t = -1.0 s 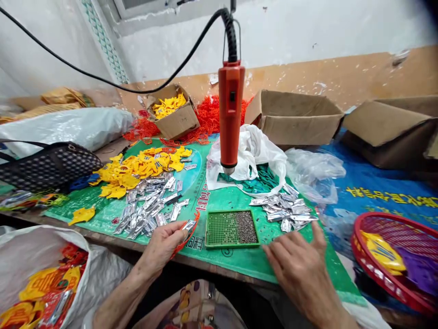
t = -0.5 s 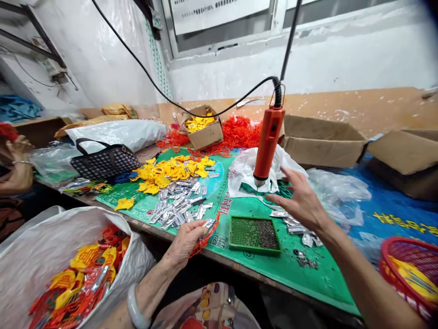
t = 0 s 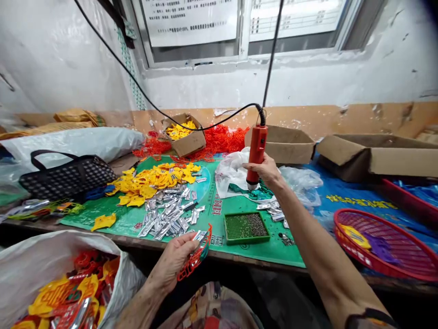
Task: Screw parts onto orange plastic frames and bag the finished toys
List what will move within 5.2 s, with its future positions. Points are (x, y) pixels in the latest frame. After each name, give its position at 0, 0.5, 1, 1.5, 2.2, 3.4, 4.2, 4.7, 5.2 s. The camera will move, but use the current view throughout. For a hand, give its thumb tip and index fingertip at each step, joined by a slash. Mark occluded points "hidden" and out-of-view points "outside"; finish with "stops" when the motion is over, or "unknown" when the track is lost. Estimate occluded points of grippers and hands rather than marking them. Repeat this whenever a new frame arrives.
red electric screwdriver: (257, 155) (252, 175) (254, 178) (253, 179) (255, 177) (254, 178) (252, 174) stops
orange plastic frame with silver part: (197, 251) (205, 229) (208, 228) (211, 228) (213, 227) (214, 226) (212, 221) (211, 224) (209, 226)
left hand: (205, 241)/(209, 238) (211, 223)/(213, 224) (211, 225)/(215, 226) (213, 225)/(218, 226) (215, 225)/(220, 224) (216, 225)/(223, 225) (218, 220)/(223, 221) unknown
right hand: (244, 164)/(250, 156) (229, 188)/(233, 182) (230, 190)/(234, 190) (229, 192)/(233, 191) (229, 190)/(233, 189) (228, 191)/(232, 190) (219, 191)/(227, 169) stops

